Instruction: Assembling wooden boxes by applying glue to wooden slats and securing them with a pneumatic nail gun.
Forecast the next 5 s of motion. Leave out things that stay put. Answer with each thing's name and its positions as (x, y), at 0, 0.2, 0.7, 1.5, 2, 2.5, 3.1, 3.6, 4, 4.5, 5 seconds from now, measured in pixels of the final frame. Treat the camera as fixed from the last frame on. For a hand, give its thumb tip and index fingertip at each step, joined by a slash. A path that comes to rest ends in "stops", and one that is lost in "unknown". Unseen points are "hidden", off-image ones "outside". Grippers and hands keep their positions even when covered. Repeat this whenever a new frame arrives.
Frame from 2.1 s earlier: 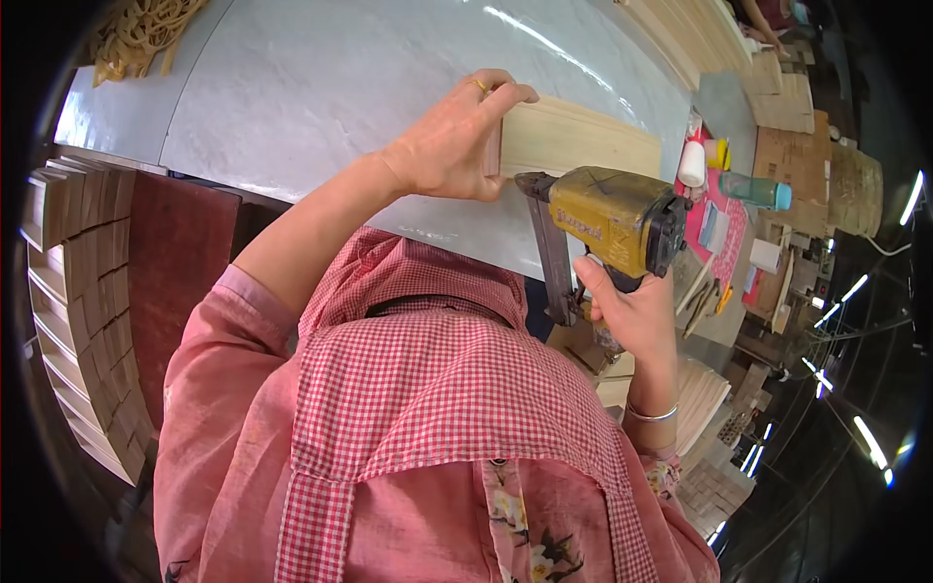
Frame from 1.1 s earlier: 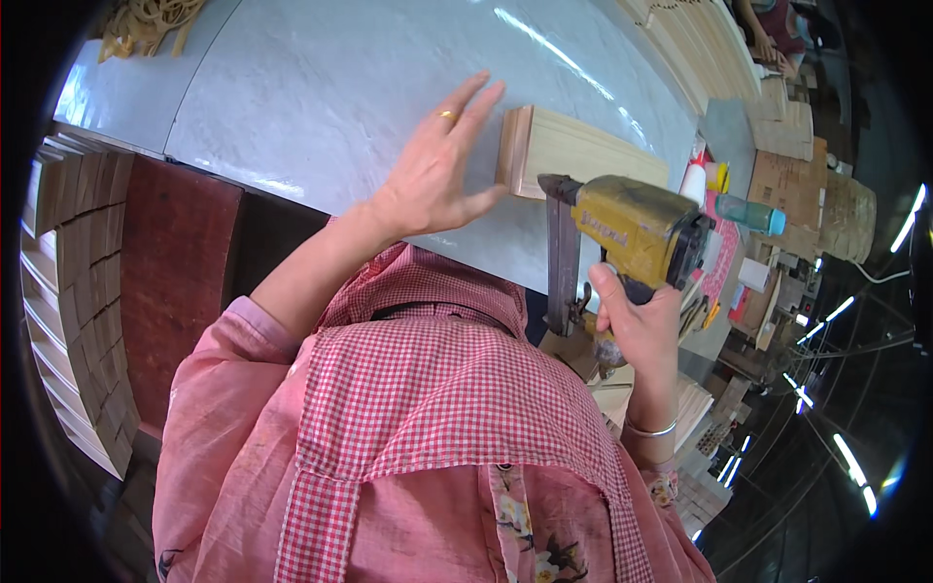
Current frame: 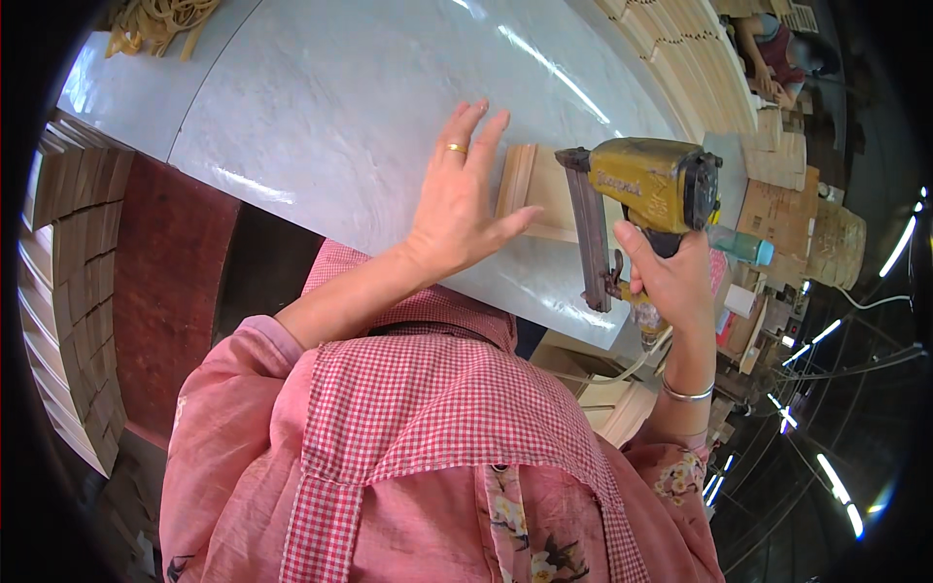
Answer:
yellow pneumatic nail gun: (641, 187) (638, 179) (645, 173) (690, 214) (686, 209) (701, 226) (652, 309) (655, 296) (656, 300) (657, 305) (658, 311)
rectangular wooden box: (554, 195) (554, 194) (558, 196) (563, 198) (559, 197) (571, 198) (470, 96) (411, 78) hidden hidden hidden
left hand: (519, 201)/(505, 116) (517, 207)/(503, 118) (515, 204)/(500, 125) (571, 229)/(583, 196) (570, 230)/(582, 197) (565, 230)/(589, 191) (385, 97)/(389, 85) (391, 174)/(394, 166) (63, 295)/(49, 276) (55, 259)/(44, 241) unknown
right hand: (620, 229)/(627, 230) (620, 221)/(629, 222) (629, 219)/(638, 218) (665, 242)/(667, 244) (659, 239)/(659, 242) (673, 249)/(673, 254) (638, 328)/(660, 320) (649, 302)/(663, 300) (640, 243)/(647, 239) (621, 222)/(632, 210) (589, 233)/(608, 219)

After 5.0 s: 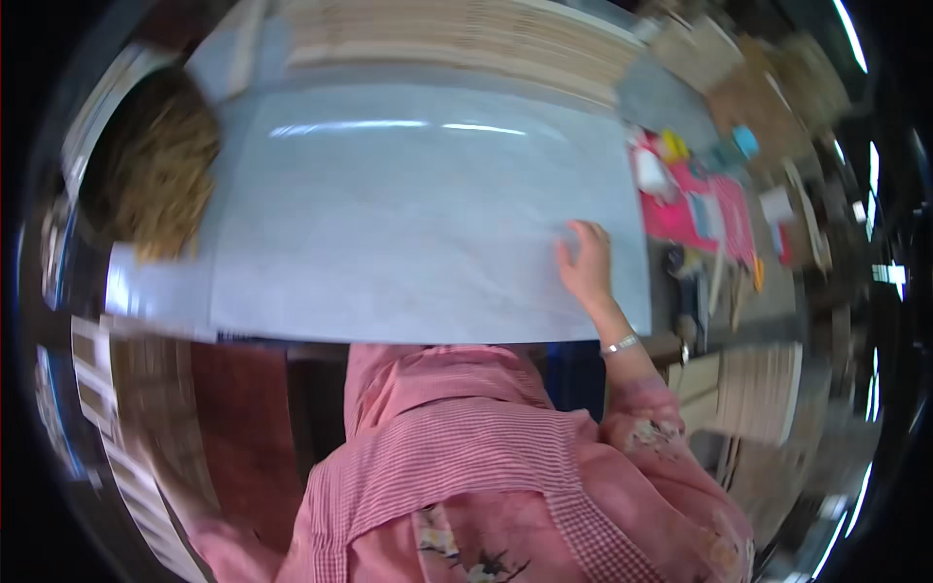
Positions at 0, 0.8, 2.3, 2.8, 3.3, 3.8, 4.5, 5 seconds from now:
pink cloth rag: hidden (683, 177) (258, 162) (228, 297) (234, 245) (244, 226) (239, 303) (345, 237)
left hand: (132, 402)/(126, 393) (243, 445)/(235, 438) (211, 254)/(193, 232) (211, 251)/(194, 230) (211, 250)/(193, 231) (214, 251)/(195, 233) (210, 242)/(194, 224) (211, 253)/(195, 232)
right hand: (572, 247)/(579, 225) (681, 186)/(683, 173) (279, 190)/(273, 180) (265, 319)/(248, 302) (264, 251)/(256, 242) (275, 239)/(264, 228) (295, 331)/(264, 313) (383, 274)/(358, 248)

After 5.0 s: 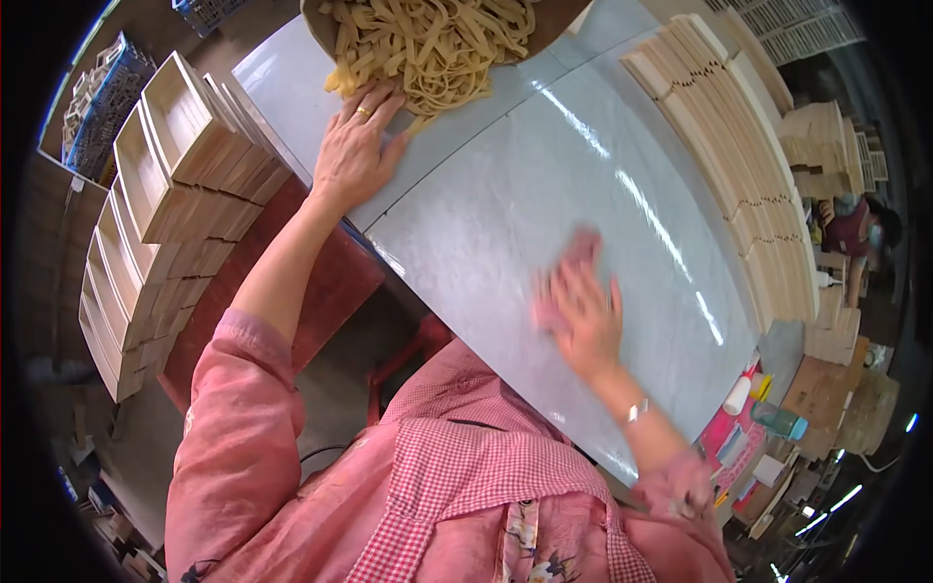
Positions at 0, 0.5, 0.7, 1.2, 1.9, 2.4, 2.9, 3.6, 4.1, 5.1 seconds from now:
pink cloth rag: (566, 277) (534, 300) (584, 385) (527, 350) (582, 378) (453, 280) (624, 451) (638, 328) (755, 424) (733, 418)
left hand: (398, 133)/(398, 95) (399, 121)/(394, 85) (391, 119)/(388, 85) (386, 112)/(384, 79) (393, 112)/(388, 76) (377, 103)/(371, 71) (371, 93)/(367, 61) (367, 97)/(365, 60) (395, 177)/(407, 143) (521, 352)/(536, 324)
right hand: (548, 316)/(550, 278) (530, 336)/(529, 300) (559, 410)/(564, 384) (516, 386)/(516, 365) (560, 410)/(563, 388) (472, 324)/(470, 319) (612, 457)/(618, 452) (630, 348)/(636, 345) (752, 423)/(758, 420) (767, 310)/(756, 317)

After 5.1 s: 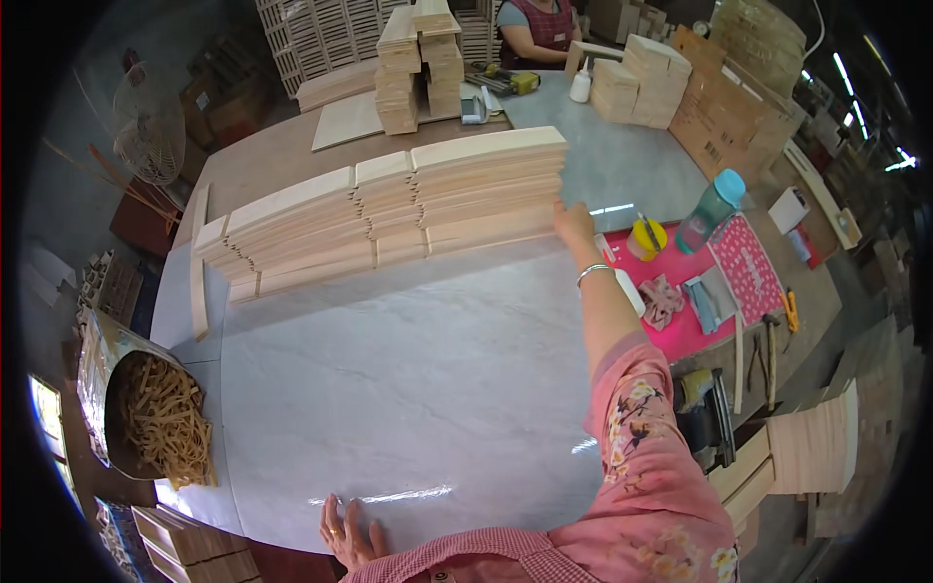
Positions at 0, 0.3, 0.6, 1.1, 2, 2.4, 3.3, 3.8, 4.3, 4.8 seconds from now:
long grooved wooden slat: (397, 242) (394, 245) (392, 247) (392, 247) (386, 288) (380, 384) (387, 470) stops
long grooved wooden slat: hidden hidden hidden hidden (387, 296) (379, 395) (389, 479) stops
long grooved wooden slat: hidden hidden hidden hidden (387, 304) (378, 404) (390, 488) stops
left hand: (377, 523)/(358, 503) (380, 520)/(359, 500) (379, 527)/(362, 506) (384, 530)/(365, 509) (371, 505)/(346, 480) (364, 392)/(375, 350) (217, 297)/(243, 312) (229, 282)/(249, 298) (238, 282)/(250, 300) (257, 282)/(268, 293)
right hand: (560, 198)/(572, 210) (553, 203)/(569, 213) (528, 240)/(546, 208) (549, 251)/(555, 212) (589, 307)/(592, 279) (652, 438)/(657, 402) (552, 229)/(543, 219) (557, 230)/(542, 216) (557, 226)/(545, 216) (575, 186)/(565, 179)

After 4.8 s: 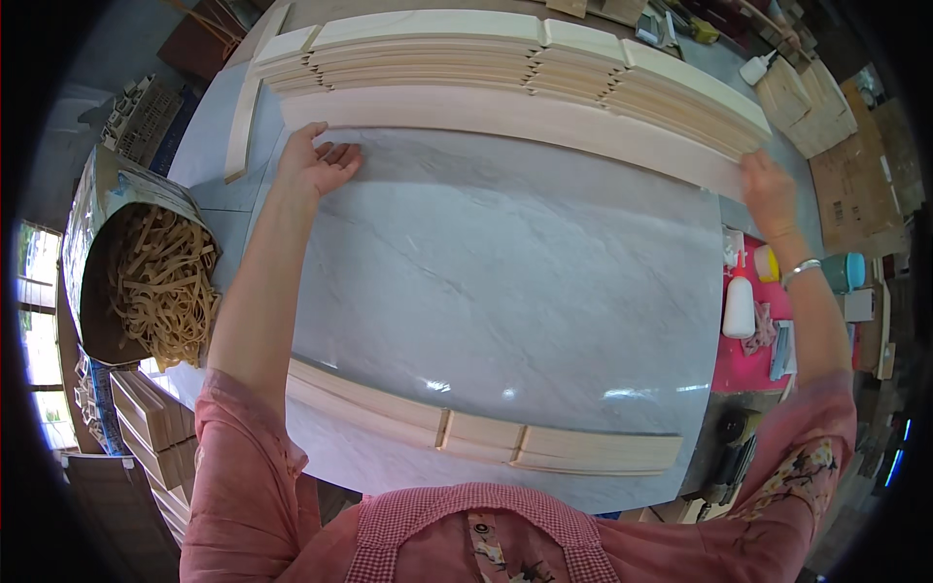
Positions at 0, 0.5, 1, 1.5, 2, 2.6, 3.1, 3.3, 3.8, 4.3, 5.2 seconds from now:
long grooved wooden slat: (455, 424) (455, 424) (455, 424) (445, 410) (466, 361) (441, 304) (455, 325) (455, 325) (460, 374) (446, 373) (460, 383)
long grooved wooden slat: (452, 434) (452, 434) (452, 434) (441, 427) (460, 381) (439, 331) (470, 385) (468, 376) (477, 405) (456, 408) (469, 458)
long grooved wooden slat: (449, 445) (449, 445) (449, 445) (437, 439) (456, 392) (438, 345) (469, 405) (467, 394) (481, 423) (457, 424) (464, 473)
long grooved wooden slat: (525, 117) (485, 180) (459, 334) (493, 344) (497, 323) (454, 257) (457, 243) stops
left hand: (324, 125)/(332, 141) (326, 141)/(334, 142) (295, 323)/(299, 329) (338, 381)/(335, 336) (342, 350)/(345, 309) (319, 345)/(302, 309) (305, 397)/(279, 363) (289, 388)/(252, 355) (302, 460)/(270, 429) (272, 448)/(272, 425) (263, 465)/(260, 434)
right hand: (742, 178)/(739, 166) (654, 245)/(656, 209) (638, 387)/(650, 351) (614, 451)/(626, 416) (624, 440)/(634, 409) (615, 352)/(619, 309) (645, 395)/(669, 371) (658, 383)/(682, 363) (667, 372)/(682, 352) (601, 360)/(606, 339) (647, 403)/(662, 371)

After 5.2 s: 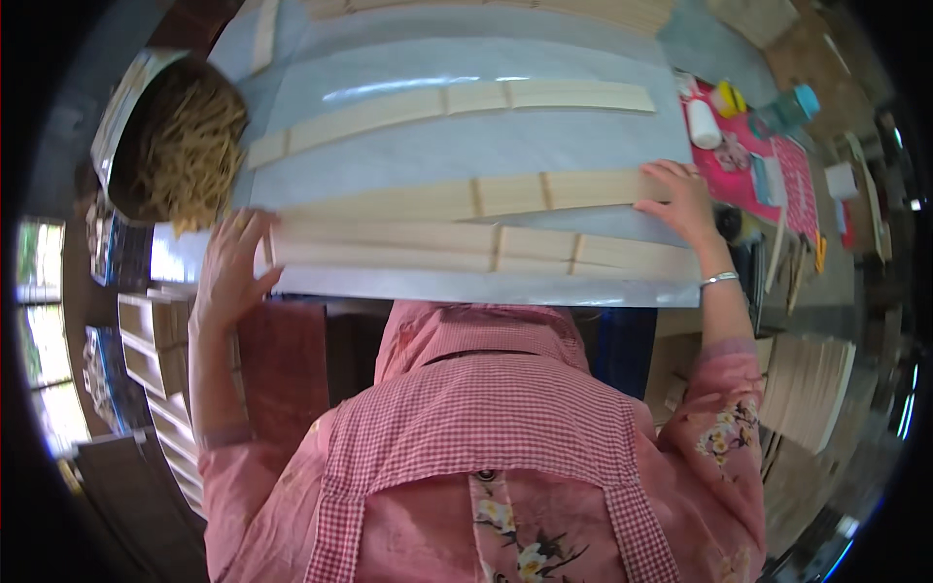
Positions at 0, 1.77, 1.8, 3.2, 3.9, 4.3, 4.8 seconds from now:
long grooved wooden slat: (464, 200) (435, 185) (438, 184) (486, 197) (503, 192) (503, 191) (483, 187)
long grooved wooden slat: (478, 240) (414, 237) (415, 239) (498, 245) (506, 218) (506, 215) (483, 212)
long grooved wooden slat: (475, 261) (413, 258) (412, 259) (498, 266) (508, 240) (507, 240) (482, 236)
left hand: (271, 272)/(275, 225) (333, 263)/(320, 230) (321, 267)/(305, 233) (316, 288)/(292, 220) (288, 279)/(267, 221) (288, 276)/(266, 223) (287, 209)/(274, 165)
right hand: (641, 205)/(645, 170) (360, 235)/(344, 196) (353, 245)/(338, 204) (628, 266)/(649, 238) (682, 232)/(694, 223) (681, 225)/(691, 218) (675, 180)/(683, 159)

